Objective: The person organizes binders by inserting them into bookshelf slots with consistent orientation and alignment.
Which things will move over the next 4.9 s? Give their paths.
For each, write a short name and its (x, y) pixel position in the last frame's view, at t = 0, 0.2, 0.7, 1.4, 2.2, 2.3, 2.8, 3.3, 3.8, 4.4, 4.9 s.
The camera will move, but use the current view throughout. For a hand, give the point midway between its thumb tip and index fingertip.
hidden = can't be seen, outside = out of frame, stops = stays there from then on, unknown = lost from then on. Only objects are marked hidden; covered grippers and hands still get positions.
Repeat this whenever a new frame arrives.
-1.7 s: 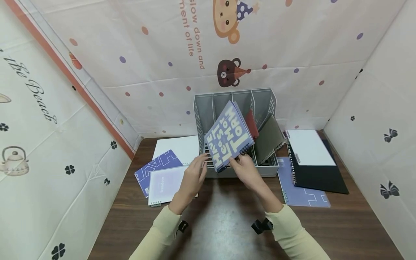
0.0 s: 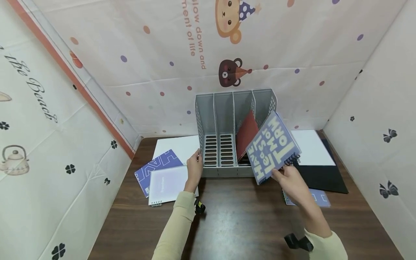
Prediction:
purple notebook with bold pale lettering: (273, 147) (280, 152) (275, 144) (264, 135) (253, 136) (254, 137) (255, 138) (256, 139) (255, 139) (255, 143) (255, 143)
pale lavender spiral notebook: (171, 184) (171, 184) (171, 184) (171, 184) (171, 184) (171, 184) (171, 184) (171, 184) (171, 184) (177, 178) (173, 180)
left hand: (201, 151) (201, 151) (200, 152) (200, 152) (200, 152) (200, 152) (201, 152) (201, 151) (199, 151) (179, 187) (166, 196)
right hand: (274, 165) (281, 168) (275, 159) (261, 151) (249, 156) (247, 153) (248, 147) (248, 147) (247, 151) (219, 179) (202, 191)

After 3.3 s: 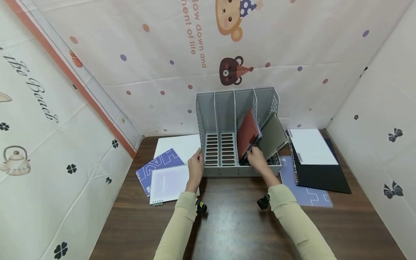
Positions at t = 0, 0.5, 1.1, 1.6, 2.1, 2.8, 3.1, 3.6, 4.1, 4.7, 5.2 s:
pale lavender spiral notebook: (172, 183) (172, 183) (175, 181) (174, 182) (174, 183) (176, 180) (180, 178) (191, 173) (197, 159) (241, 146) (244, 143)
left hand: (202, 151) (200, 150) (180, 187) (167, 196) (166, 197) (170, 197) (177, 196) (188, 194) (197, 184) (200, 157) (201, 156)
right hand: (250, 146) (248, 150) (220, 179) (203, 190) (201, 190) (189, 182) (186, 183) (187, 184) (200, 175) (244, 161) (246, 156)

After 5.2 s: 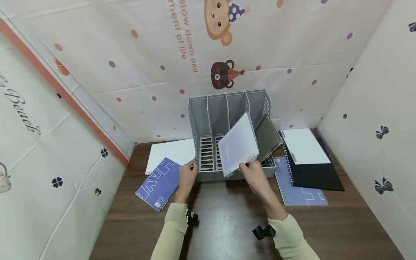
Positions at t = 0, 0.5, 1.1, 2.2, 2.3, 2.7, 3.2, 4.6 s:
pale lavender spiral notebook: (239, 145) (230, 139) (223, 139) stops
left hand: (196, 161) (195, 161) (196, 161) (196, 162) (196, 162) (195, 162) (195, 162) (173, 194)
right hand: (241, 159) (231, 153) (227, 145) (224, 149) (224, 149) (223, 151) (224, 152) (203, 188)

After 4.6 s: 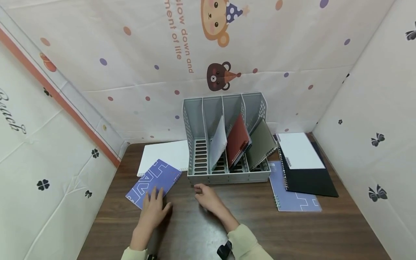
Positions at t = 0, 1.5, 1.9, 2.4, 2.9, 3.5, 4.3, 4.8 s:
violet notebook with outline lettering: (153, 184) (164, 190) (170, 191) (170, 182) (186, 169) (227, 156) (250, 154) (242, 150)
left hand: (165, 197) (168, 213) (175, 213) (177, 211) (184, 196) (189, 165) stops
right hand: (196, 192) (175, 192) (178, 191) (177, 185) (192, 172) (235, 162) (259, 162) (250, 155)

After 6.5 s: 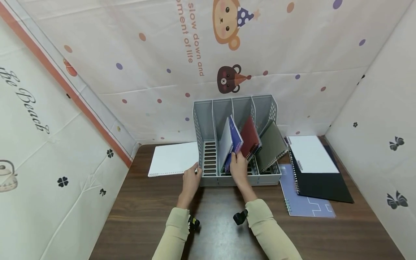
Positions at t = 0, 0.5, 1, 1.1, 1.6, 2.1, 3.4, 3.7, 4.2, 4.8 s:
violet notebook with outline lettering: (235, 138) (235, 139) (235, 145) (235, 146) (236, 151) stops
left hand: (200, 165) (200, 165) (200, 165) (200, 165) (185, 169) (164, 172) (164, 178) (163, 178) (161, 178) (160, 180)
right hand: (234, 151) (233, 153) (231, 155) (231, 156) (240, 158) (221, 175) (189, 187) stops

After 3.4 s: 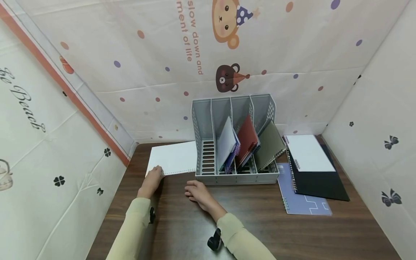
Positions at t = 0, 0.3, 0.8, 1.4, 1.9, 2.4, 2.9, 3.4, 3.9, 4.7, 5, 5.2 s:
white spiral notebook: (172, 159) (173, 159) (172, 160) (171, 160) (166, 160) (166, 161) (178, 159) (182, 157) (192, 144) (204, 133) (213, 135) (217, 138)
left hand: (162, 177) (162, 177) (159, 177) (158, 179) (157, 180) (164, 183) (178, 184) (181, 184) (184, 182) (198, 171) (198, 165) (194, 163)
right hand: (188, 186) (188, 186) (189, 185) (189, 186) (185, 184) (179, 173) (180, 169) (185, 166) (188, 168) (203, 162) (214, 161) (220, 163)

